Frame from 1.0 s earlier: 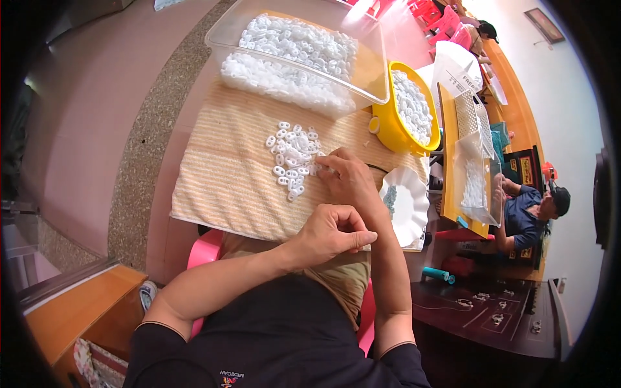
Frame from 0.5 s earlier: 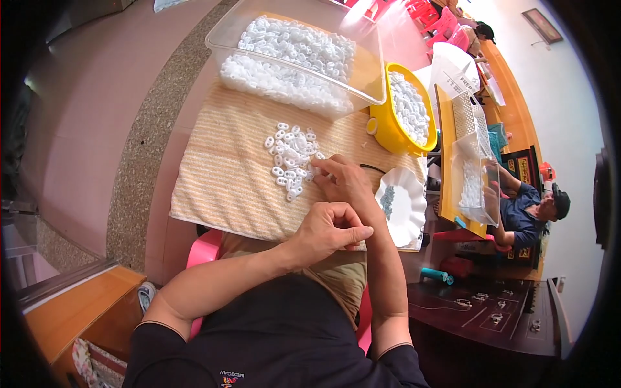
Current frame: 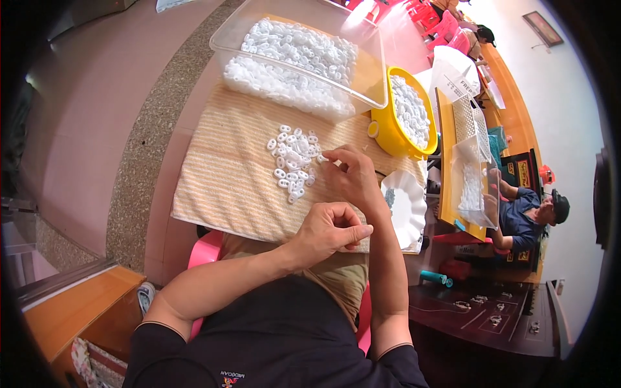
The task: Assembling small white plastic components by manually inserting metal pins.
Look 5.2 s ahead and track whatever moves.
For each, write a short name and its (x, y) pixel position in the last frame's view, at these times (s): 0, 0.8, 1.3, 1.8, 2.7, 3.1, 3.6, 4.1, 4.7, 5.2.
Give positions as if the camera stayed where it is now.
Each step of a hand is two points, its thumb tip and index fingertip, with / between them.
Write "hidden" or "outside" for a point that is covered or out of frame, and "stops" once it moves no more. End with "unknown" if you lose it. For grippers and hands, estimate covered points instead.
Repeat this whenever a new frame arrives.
small translucent white plastic part: hidden (319, 156) (327, 158) (329, 157) (341, 197) (344, 202) (346, 204) (347, 204) stops
left hand: (369, 228)/(360, 233) (367, 221)/(358, 226) (364, 219)/(356, 222) (354, 200)/(348, 204) (335, 189)/(341, 189) (340, 197)/(343, 191) (341, 199)/(344, 195) (343, 201)/(345, 197) stops
right hand: (326, 169)/(325, 157) (323, 160)/(319, 153) (323, 160)/(321, 155) (330, 159)/(328, 151) (347, 214)/(353, 200) (398, 214)/(399, 208) (395, 214)/(395, 206) (395, 215)/(397, 212) stops

